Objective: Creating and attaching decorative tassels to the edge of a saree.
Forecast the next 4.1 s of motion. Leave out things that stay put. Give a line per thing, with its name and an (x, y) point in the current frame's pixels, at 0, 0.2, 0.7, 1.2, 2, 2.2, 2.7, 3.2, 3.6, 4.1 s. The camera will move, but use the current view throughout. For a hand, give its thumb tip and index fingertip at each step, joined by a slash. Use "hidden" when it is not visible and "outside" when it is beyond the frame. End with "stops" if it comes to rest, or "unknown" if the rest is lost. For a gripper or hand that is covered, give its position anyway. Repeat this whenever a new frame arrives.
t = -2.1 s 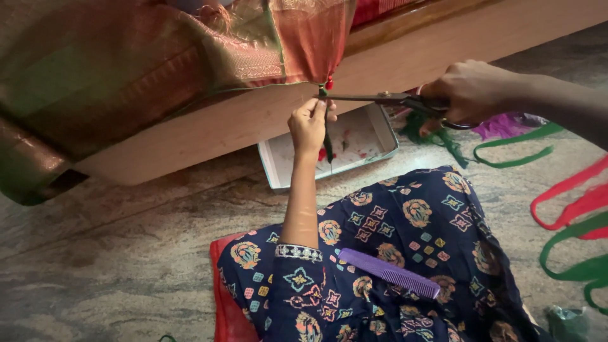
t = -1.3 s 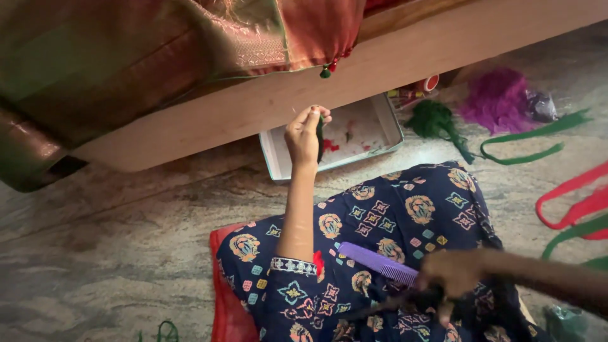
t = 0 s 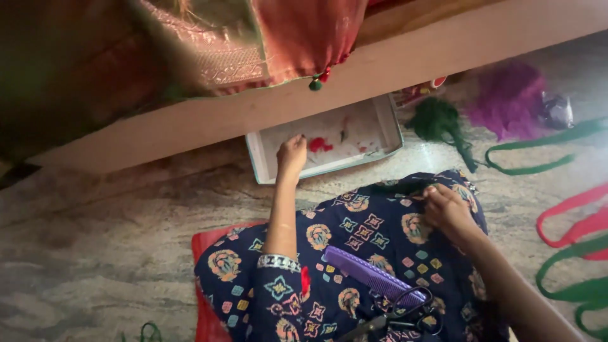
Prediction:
green and copper silk saree: (179, 49) (179, 49) (179, 49) (169, 44) (167, 39) (170, 40) (165, 32) (167, 38) (174, 40) (180, 36)
dark green thread bundle with needle: (410, 188) (398, 183) (402, 187) (398, 191) (417, 198) (417, 204) stops
small dark green thread clipping: (303, 139) (320, 168) stops
left hand: (305, 139)/(305, 140) (298, 145)/(298, 146) (307, 116)/(304, 114) (319, 78)/(317, 73) (288, 72)/(321, 66) (291, 73)/(325, 68) (315, 79)/(321, 76) (324, 81)/(326, 77) (332, 82)/(333, 81) (301, 65)/(325, 64)
right hand: (430, 189)/(425, 197) (417, 185)/(412, 194) (419, 186)/(414, 195) (414, 183)/(411, 195) (447, 225)/(450, 230) (422, 178)/(423, 174) (365, 55)/(354, 50) (343, 73)/(340, 52) (352, 80)/(347, 63) (383, 47)/(379, 49)

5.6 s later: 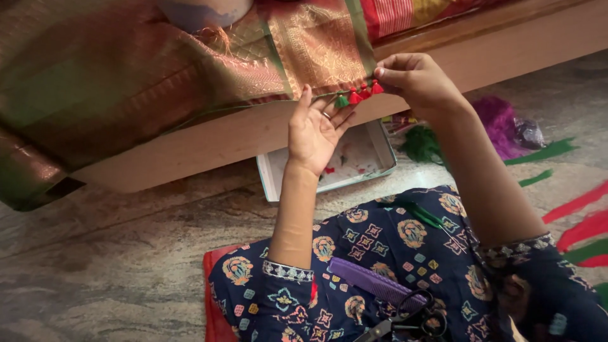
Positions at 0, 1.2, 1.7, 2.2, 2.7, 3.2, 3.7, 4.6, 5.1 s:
green and copper silk saree: (199, 68) (198, 80) (196, 79) (208, 75) (221, 69) (215, 71) (206, 70) (202, 71) (203, 73)
dark green thread bundle with needle: (416, 210) (416, 210) (416, 210) (416, 210) (426, 210) (400, 184) (338, 144) (335, 141) (333, 135)
left hand: (304, 89)/(341, 89) (321, 84)/(318, 87) (315, 82)/(314, 81) (330, 128)/(325, 123) (332, 93)/(336, 93) (314, 96)/(314, 88) (315, 98)/(317, 99) (316, 99)/(319, 94) (314, 102)/(316, 98)
right hand: (379, 71)/(375, 71) (376, 63)/(373, 72) (370, 62)/(371, 72) (417, 154)/(417, 151) (465, 256)/(453, 248) (376, 170)/(372, 161) (330, 115)/(327, 111) (328, 109)/(327, 106) (326, 107)/(325, 102)

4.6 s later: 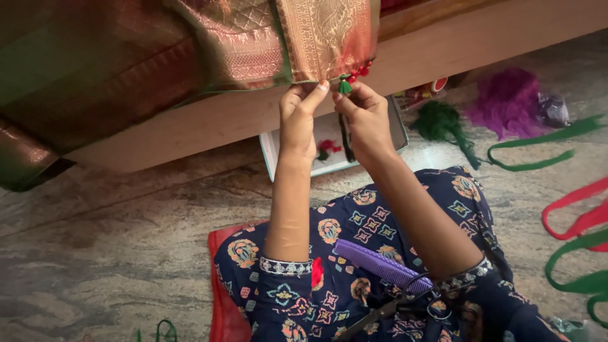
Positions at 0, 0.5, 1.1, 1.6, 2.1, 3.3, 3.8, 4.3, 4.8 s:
green and copper silk saree: (199, 51) (200, 53) (196, 53) (194, 52) (200, 51) (200, 48) (199, 50) (196, 47) (182, 52)
dark green thread bundle with needle: (345, 136) (342, 130) (334, 132) (328, 135) (335, 131) (337, 137) (333, 134) (318, 137) (298, 148)
left hand: (323, 84)/(326, 77) (321, 86)/(323, 82) (320, 81)/(324, 83) (322, 82)/(324, 85) (323, 81)/(324, 82) (325, 82)/(327, 81) (324, 83)/(326, 84) (324, 80)/(325, 81) (314, 60)/(319, 53)
right hand: (335, 94)/(335, 91) (333, 92)/(333, 86) (336, 98)/(335, 92) (337, 95)/(336, 87) (337, 94)/(336, 87) (339, 97)/(338, 93) (336, 97)/(335, 90) (341, 81)/(358, 46) (340, 83)/(333, 81)

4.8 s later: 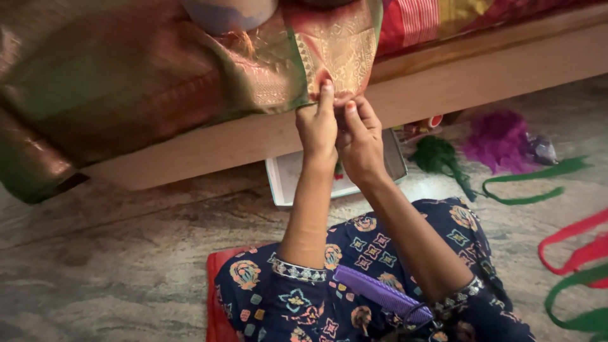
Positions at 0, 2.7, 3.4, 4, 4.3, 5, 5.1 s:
purple plastic comb: (383, 294) (383, 294) (383, 294) (383, 294) (383, 294) (374, 287) (374, 261)
green and copper silk saree: (209, 70) (220, 71) (231, 65) (228, 65) stops
dark green thread bundle with needle: (339, 157) hidden (346, 138) (343, 126) (345, 119) (342, 131) (344, 130)
left hand: (328, 84)/(332, 79) (349, 113)/(345, 97) (340, 115)/(328, 122) (335, 123)/(327, 116) (335, 108)/(344, 111) stops

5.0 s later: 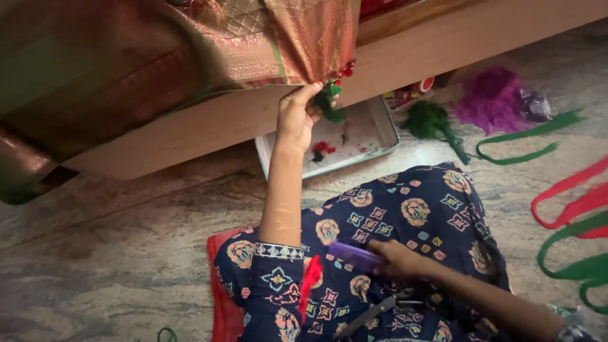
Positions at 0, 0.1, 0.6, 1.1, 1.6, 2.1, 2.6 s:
purple plastic comb: (372, 260) (369, 234) (390, 91) (391, 93) (399, 132) (405, 109) (415, 107)
dark green thread bundle with needle: (328, 105) (329, 105) (326, 119) (323, 128) (320, 111) (328, 113) (329, 116)
right hand: (375, 269)/(370, 252) (376, 240)/(369, 231) (386, 87)/(367, 90) (390, 99)/(370, 98) (390, 125)/(384, 115) (387, 101)/(369, 104) (392, 95)/(377, 97)

